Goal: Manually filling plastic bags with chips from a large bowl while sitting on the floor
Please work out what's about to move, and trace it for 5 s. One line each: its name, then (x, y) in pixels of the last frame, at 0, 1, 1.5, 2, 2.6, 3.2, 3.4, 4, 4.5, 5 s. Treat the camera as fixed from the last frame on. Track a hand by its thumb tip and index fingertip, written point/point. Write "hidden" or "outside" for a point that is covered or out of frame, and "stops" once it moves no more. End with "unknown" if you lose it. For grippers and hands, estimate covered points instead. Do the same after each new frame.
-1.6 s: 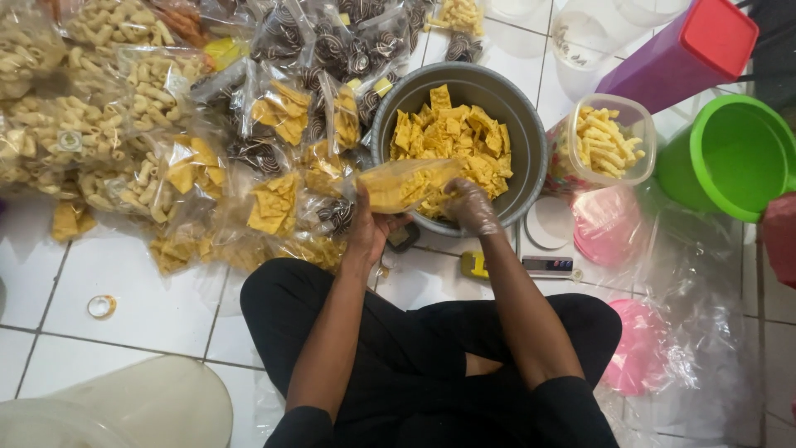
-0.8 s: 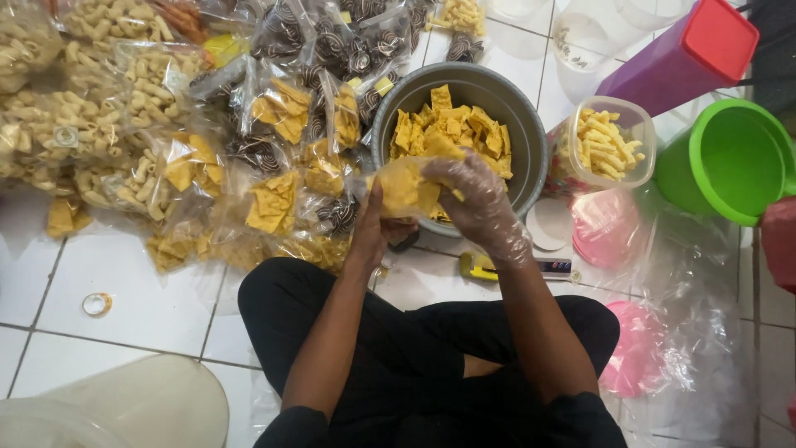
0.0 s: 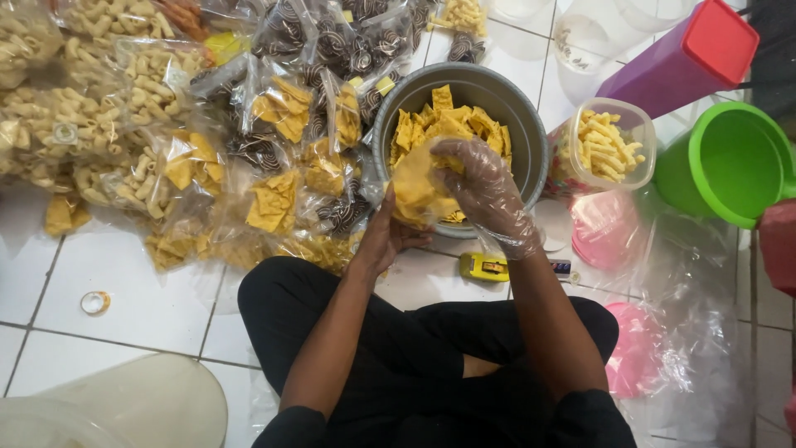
clear plastic bag of yellow chips: (420, 184) (416, 189) (412, 188) (406, 191) (408, 188) (418, 183) (418, 194) (491, 222) (520, 264) (559, 255)
left hand: (389, 186)/(418, 196) (380, 188)/(413, 187) (374, 188)/(409, 185) (365, 185)/(402, 180) (352, 186)/(389, 181) (375, 192)/(416, 198) (375, 189)/(416, 197) (419, 214)/(402, 202) (502, 244)/(487, 247) (527, 239)/(522, 240)
right hand: (442, 176)/(432, 154) (444, 191)/(432, 185) (439, 193)/(429, 165) (415, 215)/(410, 202) (442, 209)/(432, 196) (440, 200)/(441, 200) (439, 224)/(444, 215) (513, 250)/(498, 246) (560, 280)/(540, 283) (628, 258)/(602, 250)

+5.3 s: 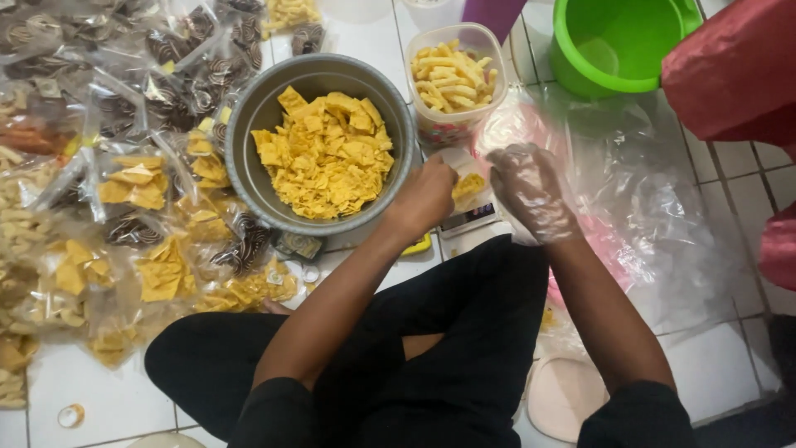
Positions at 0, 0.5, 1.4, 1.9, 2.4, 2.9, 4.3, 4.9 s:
clear plastic bag of yellow chips: (468, 183) (457, 168) (456, 162) (455, 164) (460, 166) (462, 158) (455, 162) (454, 183)
left hand: (443, 192)/(451, 189) (443, 151)/(448, 147) (447, 125)/(438, 131) (444, 127)/(434, 140) (453, 151)/(463, 145) (448, 161)/(450, 136) (437, 134)/(439, 152) (454, 204)/(451, 160)
right hand: (499, 164)/(498, 160) (478, 140)/(477, 127) (483, 120)/(484, 105) (482, 124)/(489, 103) (481, 130)/(488, 118) (489, 142)/(478, 137) (487, 130)/(481, 113) (475, 177)/(466, 185)

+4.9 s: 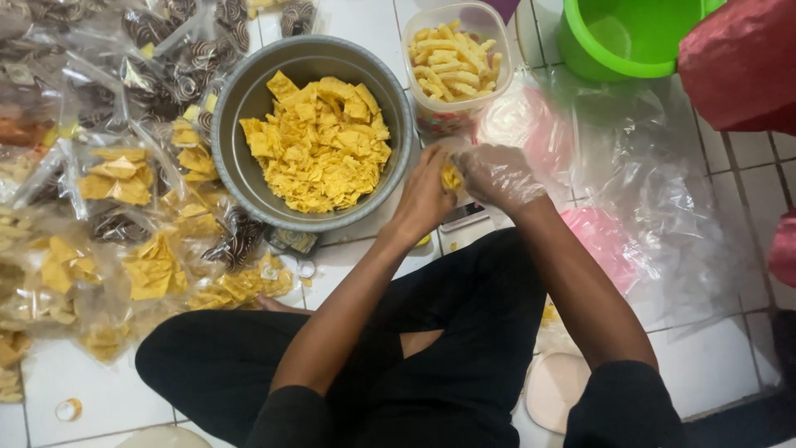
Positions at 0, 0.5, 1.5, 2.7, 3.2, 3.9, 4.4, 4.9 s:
clear plastic bag of yellow chips: (451, 173) (451, 176) (322, 238) (303, 251) (298, 241) (292, 224) (333, 217) (416, 210)
left hand: (451, 197)/(448, 149) (445, 209)/(446, 162) (306, 250)/(324, 220) (290, 245)/(307, 249) (280, 247)/(302, 235) (254, 247)/(289, 224) (314, 233)/(307, 221) (412, 212)/(408, 209)
right hand: (474, 165)/(465, 173) (474, 181)/(474, 176) (320, 254)/(343, 235) (294, 262)/(299, 226) (283, 235)/(292, 217) (296, 176)/(305, 153) (375, 211)/(349, 195) (450, 205)/(429, 202)

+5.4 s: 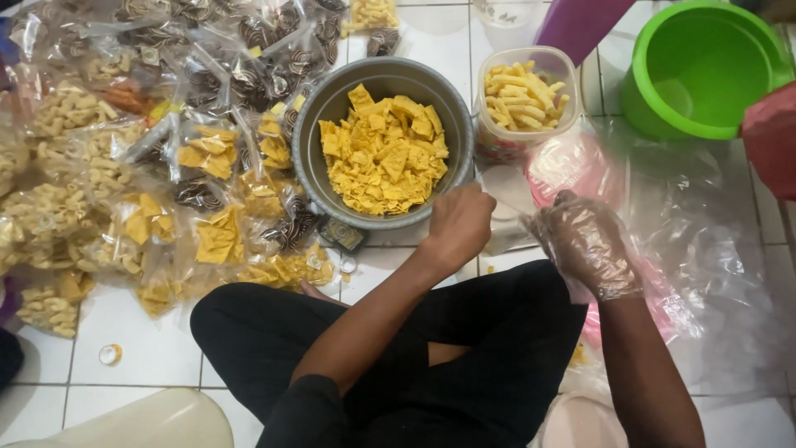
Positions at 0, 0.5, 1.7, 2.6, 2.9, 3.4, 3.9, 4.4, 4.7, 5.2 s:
clear plastic bag of yellow chips: (507, 227) (516, 213) (518, 177) (519, 180) (517, 192) (434, 258) (370, 271) (349, 270) (338, 279) (343, 284)
left hand: (481, 213)/(481, 218) (492, 201)/(507, 202) (522, 157)/(517, 156) (504, 172)/(515, 171) (495, 184)/(515, 175) (400, 283)/(414, 251) (325, 397)/(331, 382) (332, 289)/(344, 283) (325, 301)/(339, 284) (330, 303)/(345, 281)
right hand: (550, 223)/(556, 229) (562, 210)/(546, 197) (551, 144)/(548, 130) (527, 165)/(530, 157) (541, 175)/(558, 191) (463, 261)/(455, 246) (396, 268)/(387, 258) (373, 269)/(360, 260) (359, 240)/(357, 232) (337, 236)/(342, 237)

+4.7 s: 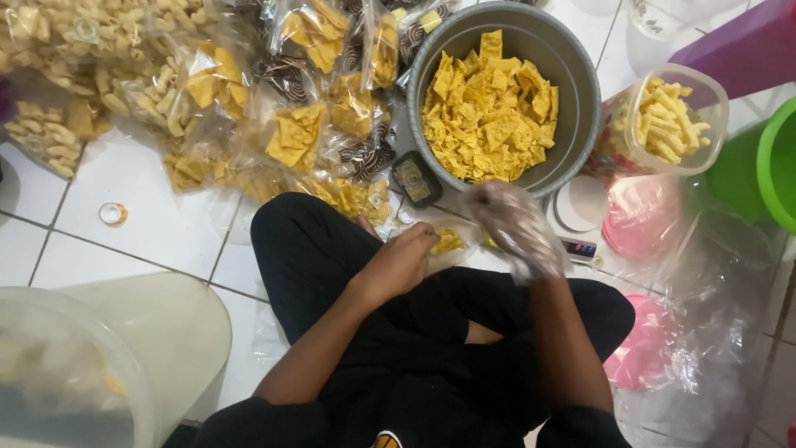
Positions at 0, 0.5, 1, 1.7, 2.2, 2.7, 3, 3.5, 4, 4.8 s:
clear plastic bag of yellow chips: (444, 243) (430, 245) (428, 253) (430, 257) (436, 257) (446, 257) (435, 256) (435, 254) (440, 256) (458, 262)
small printed label: hidden hidden hidden hidden (431, 205) (436, 204) hidden hidden hidden (452, 245)
left hand: (423, 260)/(441, 247) (410, 259)/(431, 242) (409, 258)/(432, 241) (410, 257)/(430, 242) (415, 255)/(437, 236) (419, 258)/(439, 237) (414, 255)/(430, 238) (415, 253)/(434, 238) (416, 253)/(437, 235) (436, 265)/(452, 234)
right hand: (471, 209)/(464, 198) (409, 185)/(411, 188) (412, 177)/(425, 173) (428, 182)/(421, 184) (437, 206)/(432, 198) (442, 206)/(440, 193) (429, 201)/(423, 191) (423, 204)/(421, 192) (421, 200)/(423, 184) (462, 249)/(462, 244)

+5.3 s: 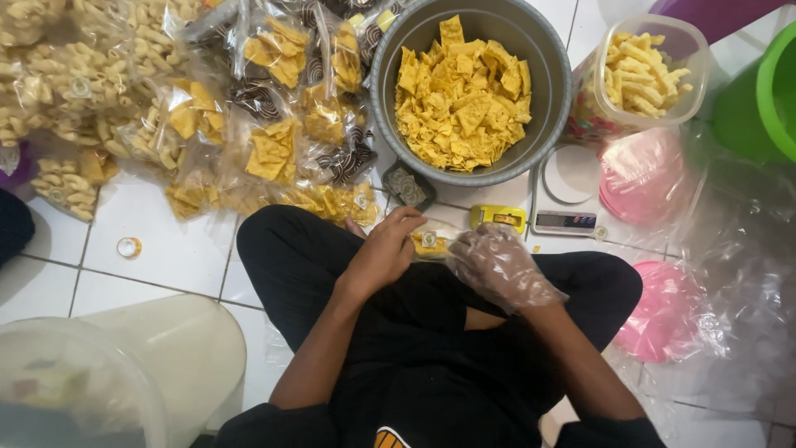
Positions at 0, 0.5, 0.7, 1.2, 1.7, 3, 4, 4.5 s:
clear plastic bag of yellow chips: (433, 243) (446, 245) (455, 248) (451, 248) (445, 248) (454, 245) (444, 249) (451, 252)
small printed label: (429, 239) (441, 241) (451, 244) hidden hidden hidden hidden hidden
left hand: (406, 245)/(429, 222) (419, 260)/(413, 253) (426, 261)/(421, 256) (422, 256)/(421, 252) (419, 257)/(419, 254) (430, 239)/(426, 228) (425, 230)/(425, 221) (436, 237)/(424, 245)
right hand: (456, 263)/(458, 253) (477, 268)/(487, 260) (485, 260)/(491, 257) (491, 265)/(490, 257) (489, 255)/(482, 247) (482, 238)/(481, 241) (470, 267)/(470, 252) (481, 249)/(481, 254)

